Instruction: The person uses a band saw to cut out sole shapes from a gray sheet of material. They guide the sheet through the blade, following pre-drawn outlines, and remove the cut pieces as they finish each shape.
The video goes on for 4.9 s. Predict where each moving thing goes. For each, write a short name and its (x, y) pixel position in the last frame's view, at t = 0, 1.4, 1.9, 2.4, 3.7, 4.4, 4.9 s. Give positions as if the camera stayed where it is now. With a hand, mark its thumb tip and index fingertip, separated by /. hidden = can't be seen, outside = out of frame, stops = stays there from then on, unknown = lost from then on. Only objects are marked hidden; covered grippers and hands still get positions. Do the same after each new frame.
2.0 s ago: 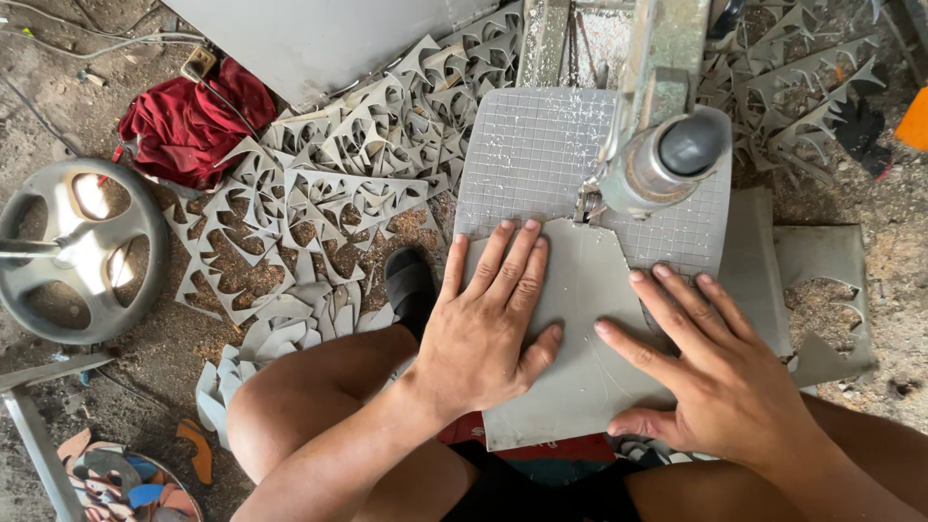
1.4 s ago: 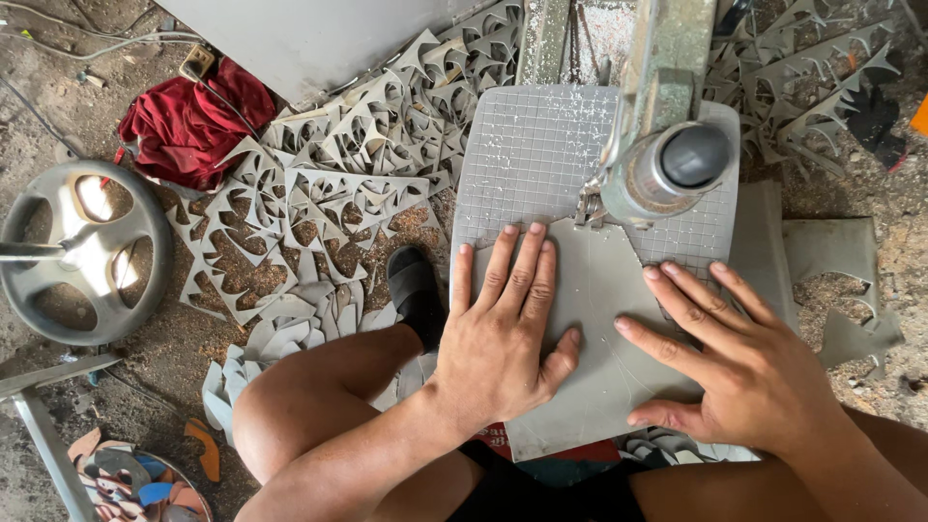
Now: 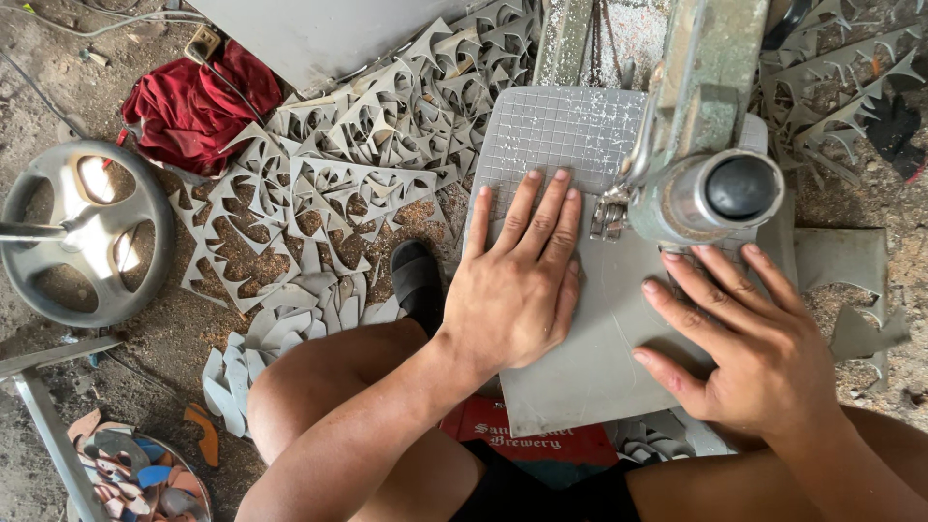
gray sheet of sole material: (602, 312) (590, 282) (590, 261) (593, 248) (597, 224) (613, 201) (631, 178)
left hand: (572, 270)/(569, 191) (577, 202)/(588, 130) (587, 182)/(620, 118) (586, 160)/(614, 78) (567, 324)/(568, 258) (566, 288)/(579, 218) (562, 257)/(596, 195)
right hand: (642, 349)/(654, 289) (646, 308)/(664, 263) (631, 298)/(653, 257) (636, 285)/(659, 252) (624, 342)/(658, 252) (614, 313)/(656, 234) (597, 286)/(655, 224)

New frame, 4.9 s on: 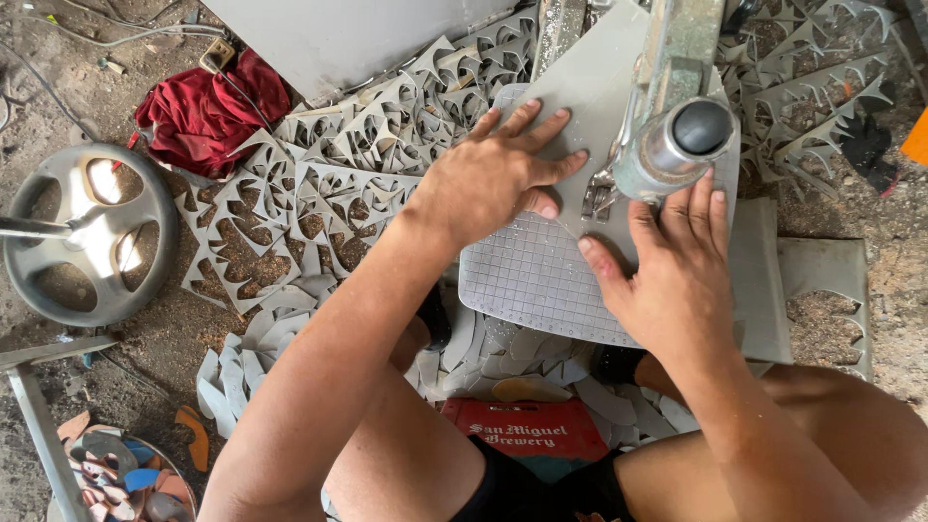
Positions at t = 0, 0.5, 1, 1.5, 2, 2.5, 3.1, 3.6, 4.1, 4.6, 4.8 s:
gray sheet of sole material: (616, 145) (631, 133) (629, 124) (661, 133) (695, 156) (711, 196) (723, 211) (719, 195) (717, 142) (558, 127) (521, 176)
left hand: (553, 222)/(584, 165) (552, 200)/(593, 147) (551, 187)/(600, 144) (575, 196)/(555, 158) (597, 305)/(571, 257) (542, 273)/(546, 236) (528, 241)/(539, 211) (527, 225)/(541, 194) (531, 191)/(543, 154) (527, 330)/(513, 276) (566, 412)/(566, 368)
right hand: (586, 247)/(639, 189) (578, 227)/(640, 181) (641, 244)/(626, 156) (632, 250)/(656, 140) (616, 251)/(670, 166) (648, 273)/(685, 213) (628, 264)/(667, 219) (633, 247)/(677, 223) (637, 202)/(664, 176) (597, 334)/(621, 304) (575, 345)/(577, 302)

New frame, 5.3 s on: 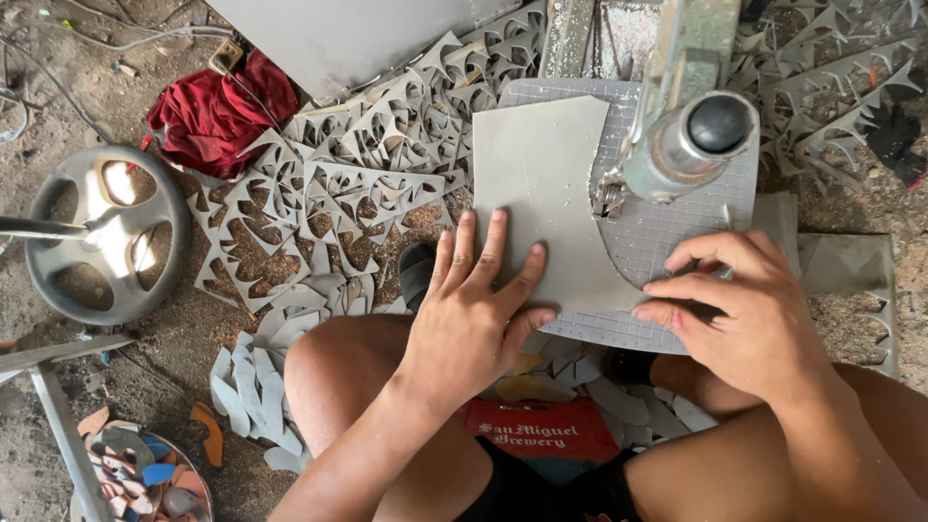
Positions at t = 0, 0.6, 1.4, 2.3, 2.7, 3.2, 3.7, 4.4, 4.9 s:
gray sheet of sole material: (539, 203) (557, 192) (558, 176) (568, 158) (571, 145) (570, 131) (565, 126) (538, 133) (521, 147)
left hand: (553, 316)/(542, 248) (549, 300)/(552, 236) (550, 281)/(553, 213) (548, 265)/(555, 193) (549, 255)/(555, 180) (549, 241)/(556, 168) (546, 232)/(556, 156) (557, 235)/(544, 166) (577, 242)/(544, 170)
right hand: (647, 314)/(649, 287) (654, 316)/(649, 292) (645, 285)/(651, 269) (637, 270)/(658, 260) (636, 261)/(658, 252) (637, 251)/(657, 238) (637, 246)/(656, 227) (655, 225)/(655, 201) (687, 185)/(674, 157)

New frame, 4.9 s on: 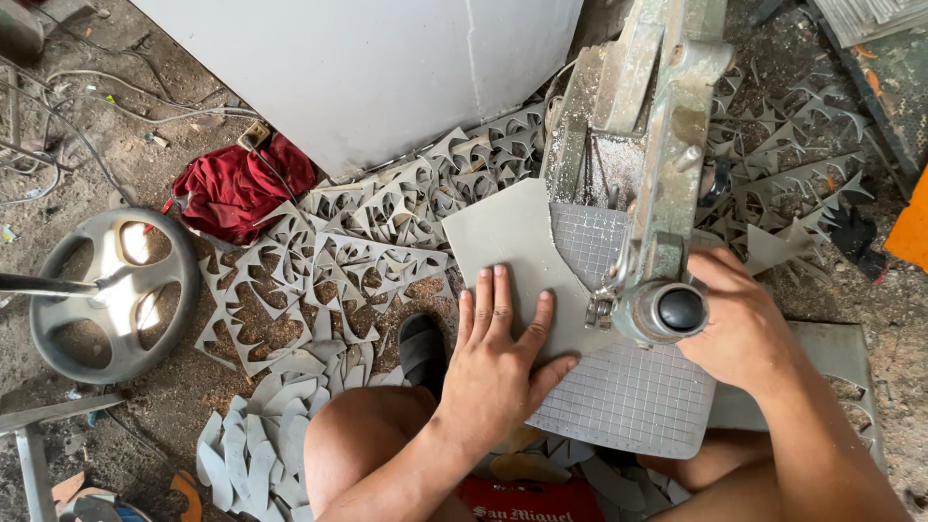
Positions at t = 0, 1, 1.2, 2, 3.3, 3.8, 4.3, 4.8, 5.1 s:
gray sheet of sole material: (525, 273) (513, 290) (513, 288) (512, 293) (577, 370) (587, 375) (591, 366) (591, 359) (593, 356)
left hand: (575, 364)/(546, 296) (577, 376)/(567, 293) (579, 371)/(566, 287) (587, 359)/(560, 279) (552, 452)/(547, 371) (596, 474)/(564, 403) (586, 438)/(567, 401) (585, 425)/(568, 393) (590, 418)/(570, 388)
right hand: (669, 314)/(657, 292) (631, 351)/(634, 324) (636, 344)/(639, 315) (638, 328)/(637, 302) (642, 422)/(631, 378) (667, 406)/(651, 370) (663, 389)/(651, 353) (670, 366)/(659, 344) (669, 368)/(667, 359)

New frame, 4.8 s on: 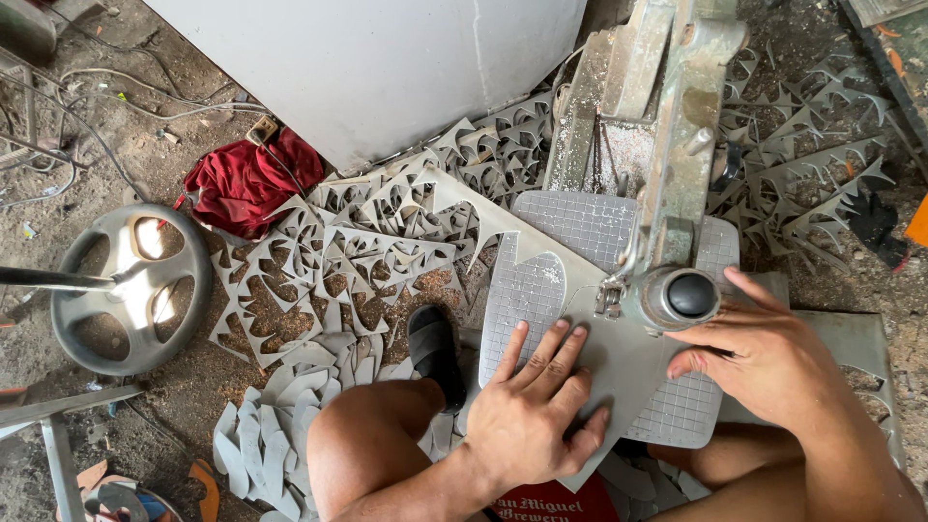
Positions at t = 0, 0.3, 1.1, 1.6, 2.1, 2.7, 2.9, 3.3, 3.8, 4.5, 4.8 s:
gray sheet of sole material: (602, 348) (604, 345) (595, 321) (591, 309) (592, 300) (598, 306) (596, 330) (597, 329) (597, 315) (594, 296) (598, 290)
left hand: (596, 413)/(578, 381) (601, 406)/(580, 376) (606, 380)/(580, 358) (606, 361)/(580, 347) (611, 352)/(585, 335) (634, 372)/(587, 319) (571, 427)/(563, 345) (571, 427)/(566, 357) (586, 413)/(576, 345) (592, 393)/(579, 327) (593, 384)/(581, 318)
right hand: (683, 355)/(671, 332) (682, 357)/(679, 347) (700, 317)/(700, 291) (696, 300)/(689, 271) (694, 284)/(691, 257) (694, 276)/(705, 227) (619, 419)/(656, 359) (617, 433)/(637, 366) (634, 414)/(645, 347) (633, 398)/(647, 341) (632, 390)/(648, 340)

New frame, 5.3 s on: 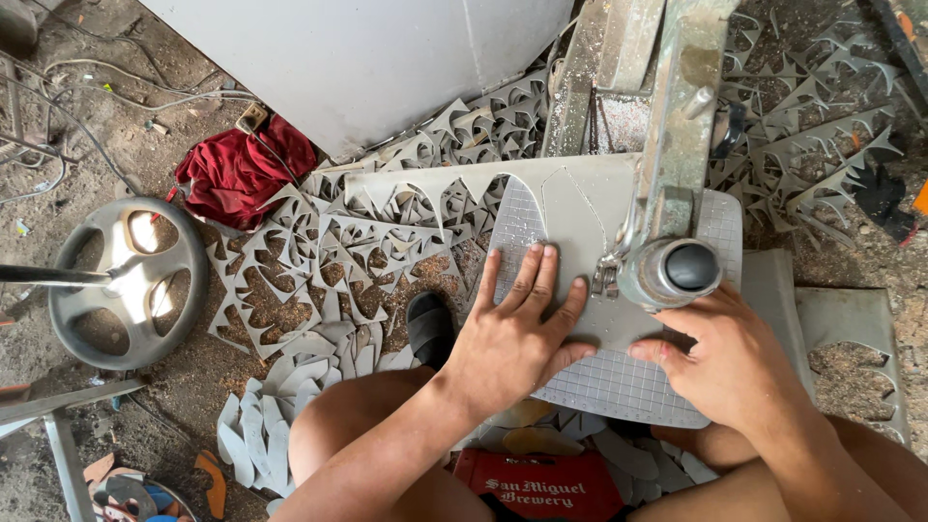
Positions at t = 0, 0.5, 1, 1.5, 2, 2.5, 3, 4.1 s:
gray sheet of sole material: (597, 254) (584, 239) (574, 231) (565, 228) (548, 223) (538, 229) (528, 240) (531, 305)
left hand: (591, 353)/(579, 284) (605, 339)/(573, 272) (610, 332)/(574, 266) (597, 330)/(572, 265) (570, 338)/(570, 284) (563, 304)/(548, 275) (568, 320)/(532, 284) (605, 340)/(534, 251)
right hand: (635, 349)/(650, 315) (664, 319)/(663, 288) (675, 293)/(673, 270) (683, 276)/(684, 257) (674, 261)/(662, 237) (660, 240)/(661, 219) (662, 197)/(677, 189) (631, 372)/(642, 328)

